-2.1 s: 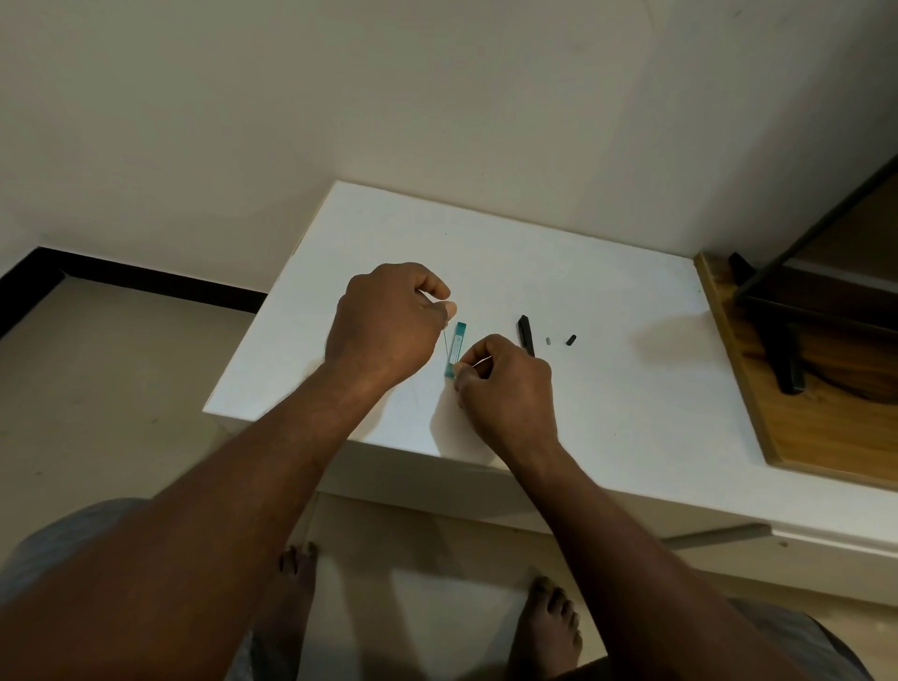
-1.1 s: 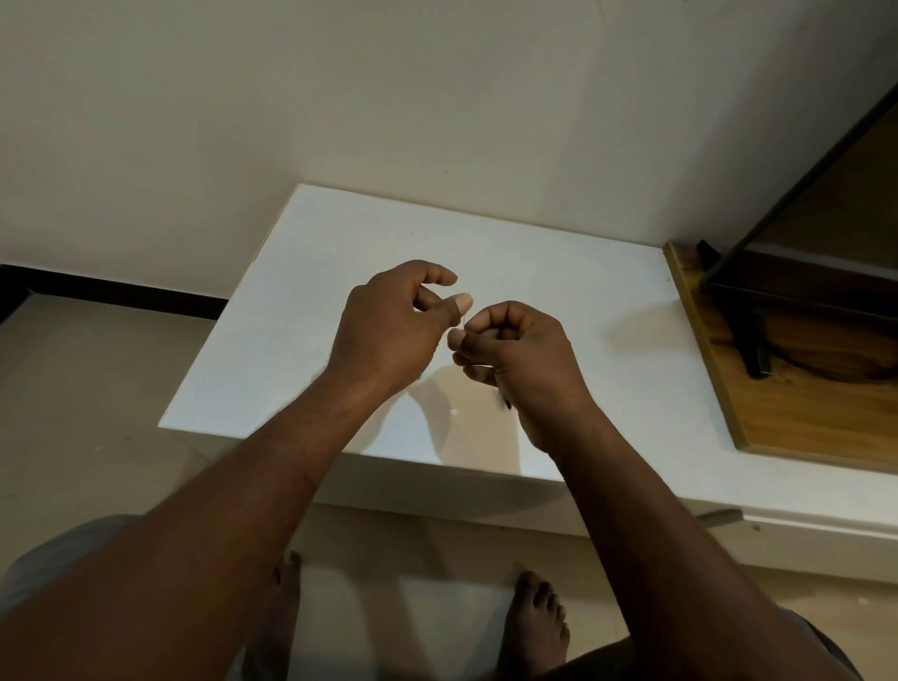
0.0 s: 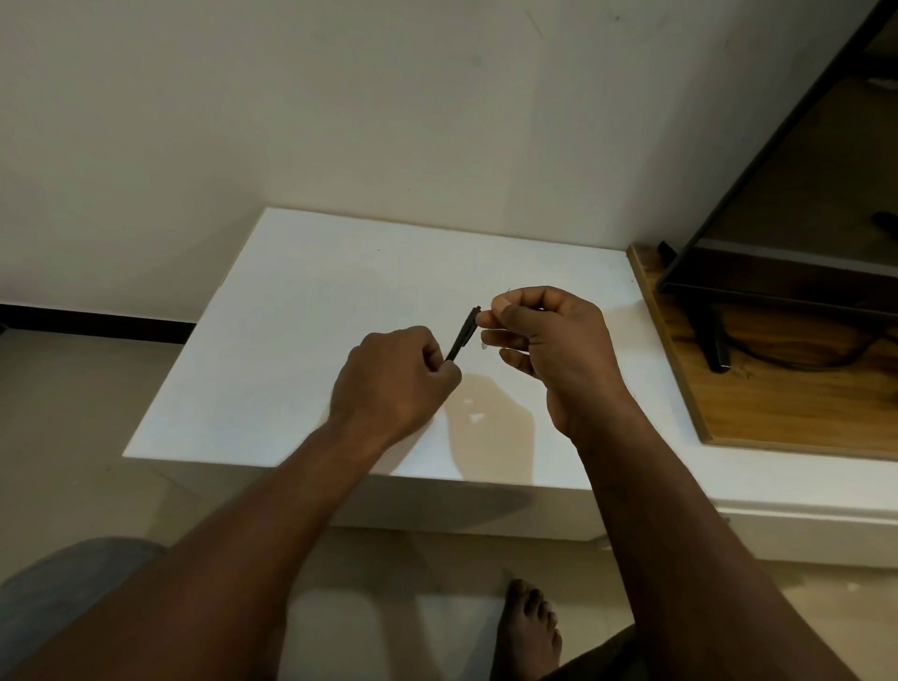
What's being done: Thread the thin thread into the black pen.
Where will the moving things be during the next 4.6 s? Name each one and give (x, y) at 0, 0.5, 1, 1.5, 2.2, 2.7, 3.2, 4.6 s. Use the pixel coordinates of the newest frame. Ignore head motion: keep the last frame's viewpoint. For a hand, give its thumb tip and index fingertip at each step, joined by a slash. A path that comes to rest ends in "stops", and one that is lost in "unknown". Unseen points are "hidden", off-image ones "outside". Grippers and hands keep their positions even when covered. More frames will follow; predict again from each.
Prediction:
black pen (mechanical pencil): (455, 350) (464, 364) (464, 367) (461, 363) (455, 345) (447, 338) (450, 331) (457, 334)
left hand: (444, 362)/(432, 374) (459, 384)/(452, 382) (456, 386)/(449, 384) (453, 381)/(447, 379) (450, 360)/(444, 357) (446, 348)/(441, 343) (454, 349)/(440, 327) (431, 386)/(437, 361)
right hand: (502, 302)/(497, 306) (513, 286)/(505, 286) (515, 282)/(508, 282) (505, 282)/(502, 284) (479, 297)/(472, 291) (460, 313)/(458, 280) (464, 305)/(471, 269) (468, 304)/(477, 269)

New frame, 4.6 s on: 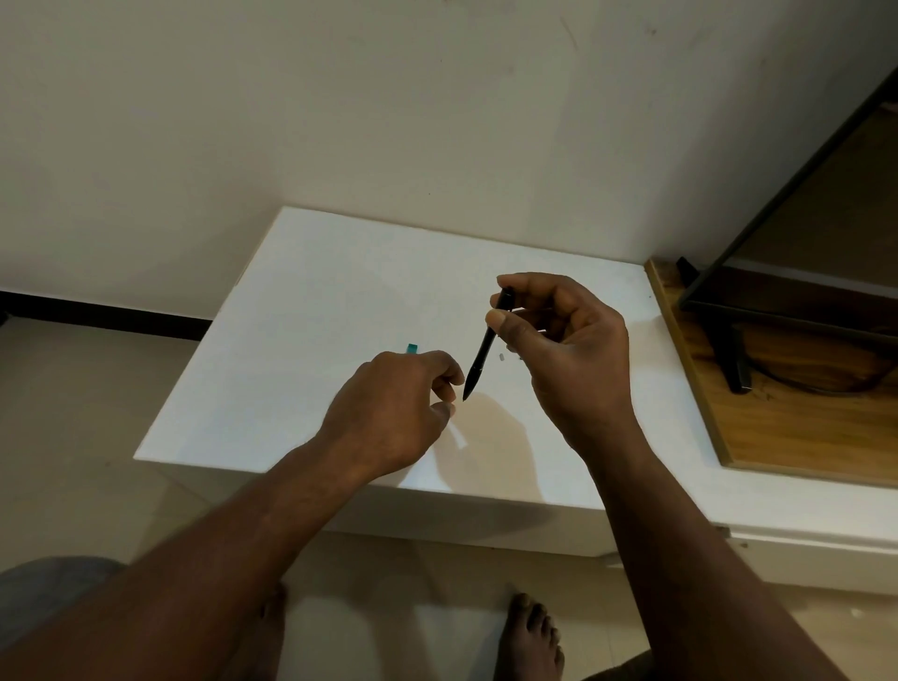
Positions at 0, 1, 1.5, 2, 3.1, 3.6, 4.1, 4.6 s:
black pen (mechanical pencil): (485, 347) (471, 358) (447, 348) stops
tiny pale eraser plug: (501, 357) (501, 357) (501, 357) (501, 357) (484, 331) (491, 319) (487, 321) (495, 328)
left hand: (450, 397)/(457, 372) (479, 376)/(469, 344) (446, 352)/(444, 336) (453, 365)/(453, 342) (454, 363)/(458, 340) (445, 361)/(454, 335) (447, 361)/(454, 336) (435, 359)/(447, 343)
right hand: (497, 317)/(508, 282) (474, 330)/(488, 292) (530, 315)/(534, 309) (505, 369)/(503, 345) (498, 331)/(490, 326) (507, 313)/(499, 309) (504, 317)/(491, 316) (513, 325)/(500, 331)

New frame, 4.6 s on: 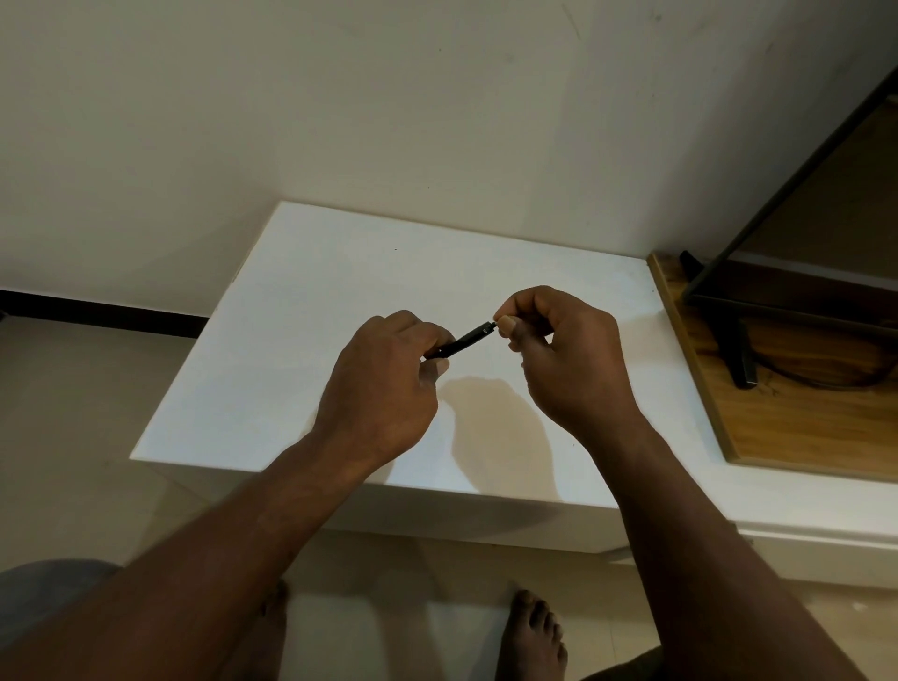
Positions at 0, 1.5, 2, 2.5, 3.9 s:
black pen (mechanical pencil): (448, 350) (466, 358) stops
left hand: (436, 356)/(448, 338) (463, 364)/(469, 353) stops
right hand: (515, 320)/(502, 326) (516, 315)/(497, 307) (515, 314)/(500, 305) (510, 319)/(496, 307) (519, 316)/(508, 295)

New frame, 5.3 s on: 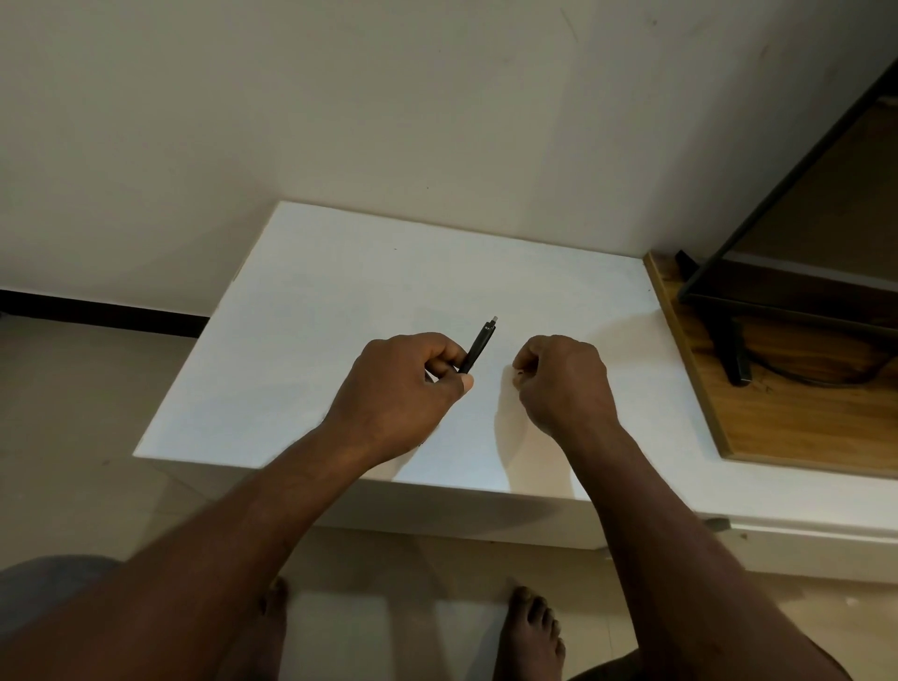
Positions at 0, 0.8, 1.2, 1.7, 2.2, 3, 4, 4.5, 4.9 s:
left hand: (465, 372)/(466, 361) (456, 363)/(464, 348) (442, 353)/(456, 345) (443, 352)/(455, 345) (442, 351)/(456, 342) (441, 352)/(453, 345) (442, 352)/(454, 341) (440, 355)/(450, 342) (441, 360)/(452, 346)
right hand: (533, 376)/(521, 367) (515, 333)/(510, 321) (523, 330)/(520, 314) (532, 331)/(528, 316) (513, 332)/(522, 316) (522, 331)/(525, 325) (511, 321)/(504, 321) (511, 327)/(505, 334) (499, 327)/(502, 348)

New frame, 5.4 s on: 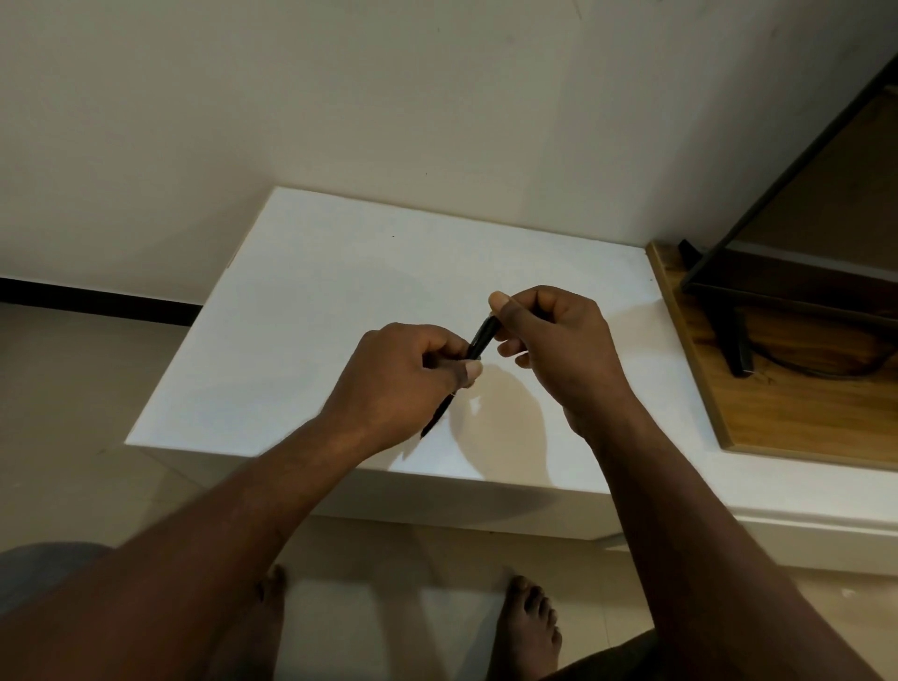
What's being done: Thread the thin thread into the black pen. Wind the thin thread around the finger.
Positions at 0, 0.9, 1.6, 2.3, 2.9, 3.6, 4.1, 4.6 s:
black pen (mechanical pencil): (470, 355) (476, 353) (472, 355) (494, 354) (543, 341) (557, 340) (564, 336) (565, 338)
small black pen cap: hidden (507, 296) (510, 290) (513, 285) (584, 284) (611, 286) (624, 285) (625, 287)
left hand: (475, 359)/(475, 354) (473, 361)/(479, 364) (475, 359)/(480, 371) (494, 391)/(483, 406) (498, 404)/(495, 406) (499, 396)/(495, 406) stops
right hand: (499, 294)/(498, 322) (513, 287)/(507, 301) (493, 291)/(477, 309) (523, 288)/(482, 311) (606, 271)/(551, 327) (625, 267)/(575, 335) (628, 268)/(587, 331) (623, 269)/(588, 332)

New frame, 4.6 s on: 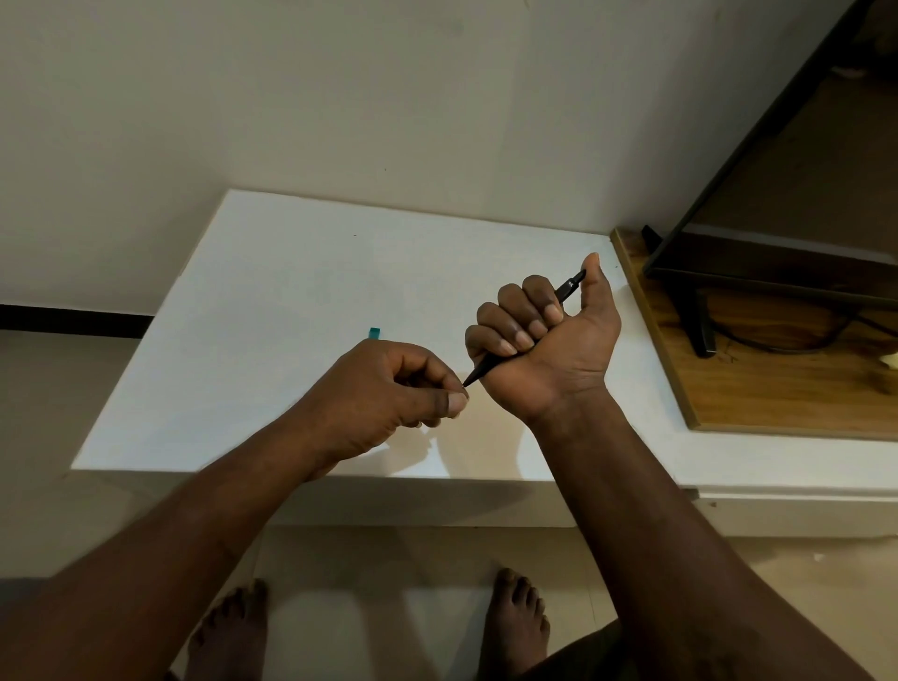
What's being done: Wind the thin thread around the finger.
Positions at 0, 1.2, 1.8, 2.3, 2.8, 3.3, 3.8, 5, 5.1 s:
right hand: (579, 257)/(548, 323) (566, 260)/(543, 326) (558, 263)/(543, 325) (561, 260)/(544, 324) stops

